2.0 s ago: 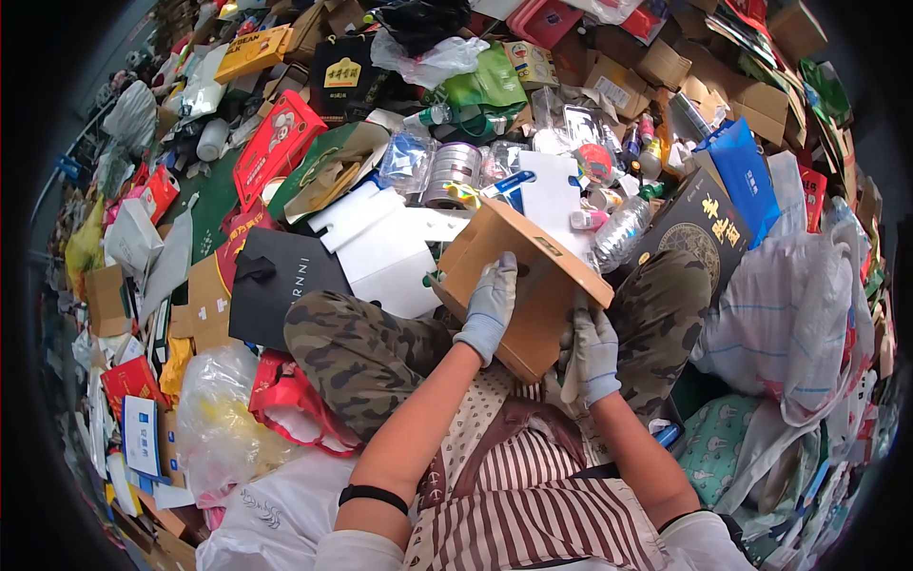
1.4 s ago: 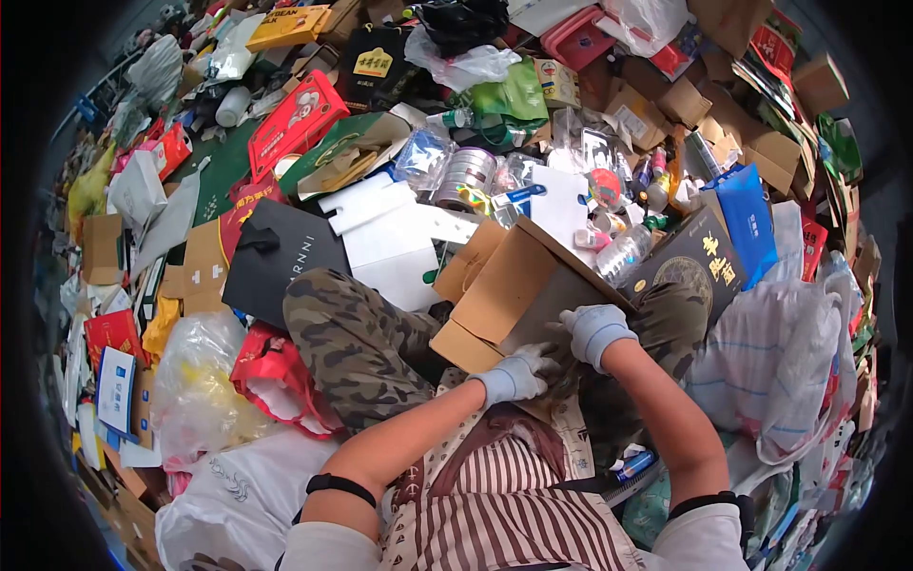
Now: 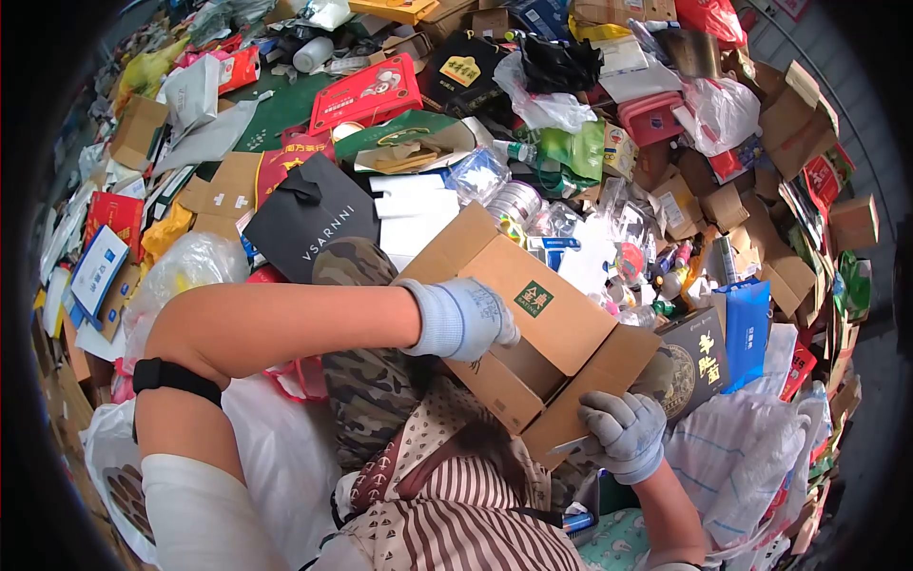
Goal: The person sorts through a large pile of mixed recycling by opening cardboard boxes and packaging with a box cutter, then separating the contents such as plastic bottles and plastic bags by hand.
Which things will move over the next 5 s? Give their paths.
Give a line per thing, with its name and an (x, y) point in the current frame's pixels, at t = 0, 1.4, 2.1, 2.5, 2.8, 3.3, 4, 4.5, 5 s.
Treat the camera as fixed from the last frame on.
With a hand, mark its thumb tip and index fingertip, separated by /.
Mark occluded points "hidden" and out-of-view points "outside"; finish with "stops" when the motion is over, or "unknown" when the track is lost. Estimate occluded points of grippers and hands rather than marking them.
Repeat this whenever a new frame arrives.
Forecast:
brown cardboard box: (531, 331) (532, 270) (503, 232) (512, 203) (585, 259) (579, 298) (452, 181) hidden hidden
box cutter knife: (573, 447) (620, 524) (490, 476) (444, 452) (449, 488) hidden hidden hidden (613, 274)
left hand: (475, 337)/(499, 332) (517, 232)/(534, 211) (409, 199)/(428, 178) (351, 200)/(387, 205) (462, 218)/(471, 222) (532, 223)/(503, 205) (392, 118)/(393, 117) (63, 247)/(71, 232) (480, 164)/(458, 157)
right hand: (589, 428)/(585, 420) (610, 444)/(603, 428) (564, 536)/(552, 530) (461, 441)/(457, 431) (473, 461)/(452, 449) (599, 269)/(600, 262) (627, 268)/(632, 247) (628, 244)/(619, 242) (610, 220)/(590, 235)

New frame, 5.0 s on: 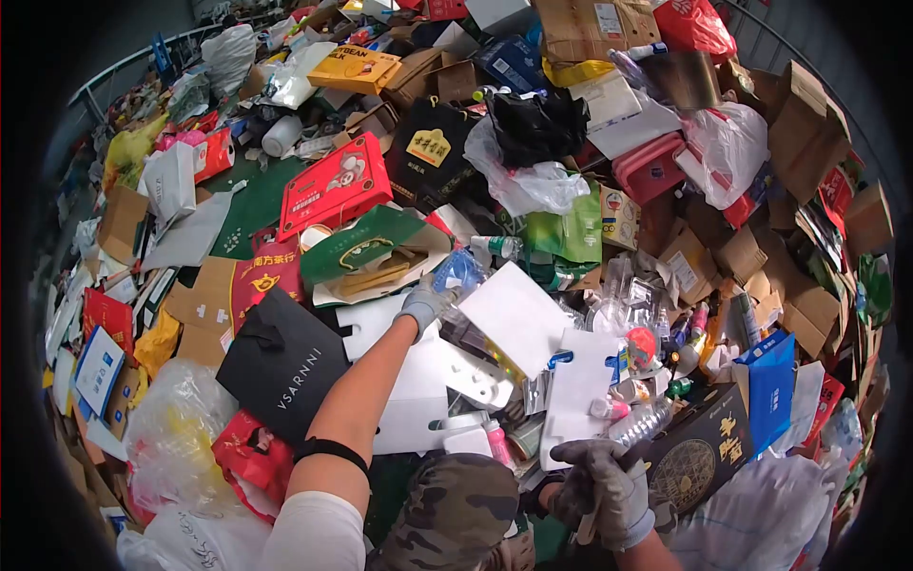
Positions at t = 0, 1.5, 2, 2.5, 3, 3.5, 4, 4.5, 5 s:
box cutter knife: (588, 522) hidden hidden hidden (670, 459) (663, 462) (646, 505) (625, 548) outside
green Tsingtao beer carton: (542, 264) (542, 264) (542, 264) (553, 260) (579, 251) (455, 394) (375, 229) (500, 548) outside
light green Tsingtao tote bag: (566, 228) (566, 228) (566, 228) (600, 223) (637, 218) (612, 282) (745, 342) (703, 311) (703, 311)

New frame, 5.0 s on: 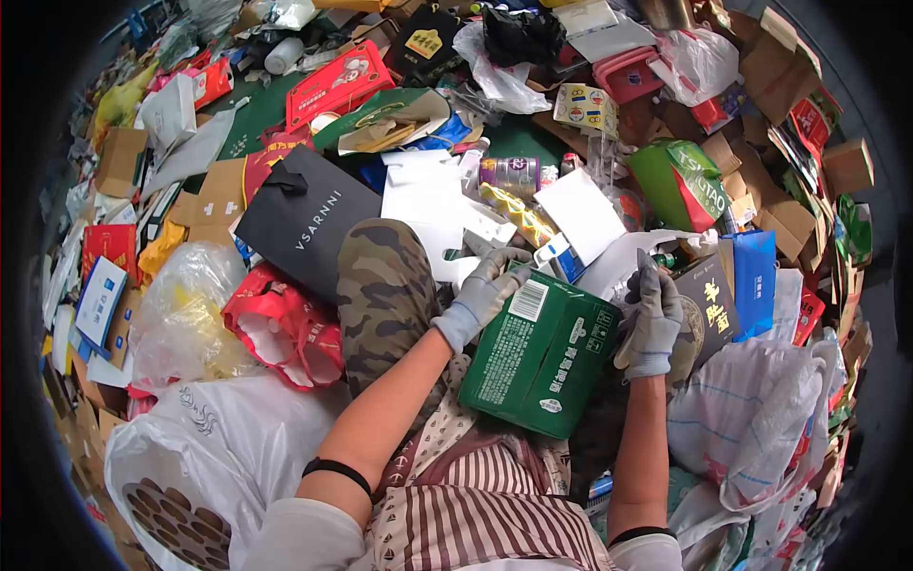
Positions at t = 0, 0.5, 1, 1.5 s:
box cutter knife: (628, 347) (580, 387) (586, 391) hidden
left hand: (523, 272)/(527, 258) (525, 271)/(522, 260) (531, 294)/(521, 281) (519, 301)/(503, 288)
right hand: (646, 274)/(637, 276) (575, 308)/(576, 295) (576, 314)/(575, 301) (544, 409)/(549, 388)

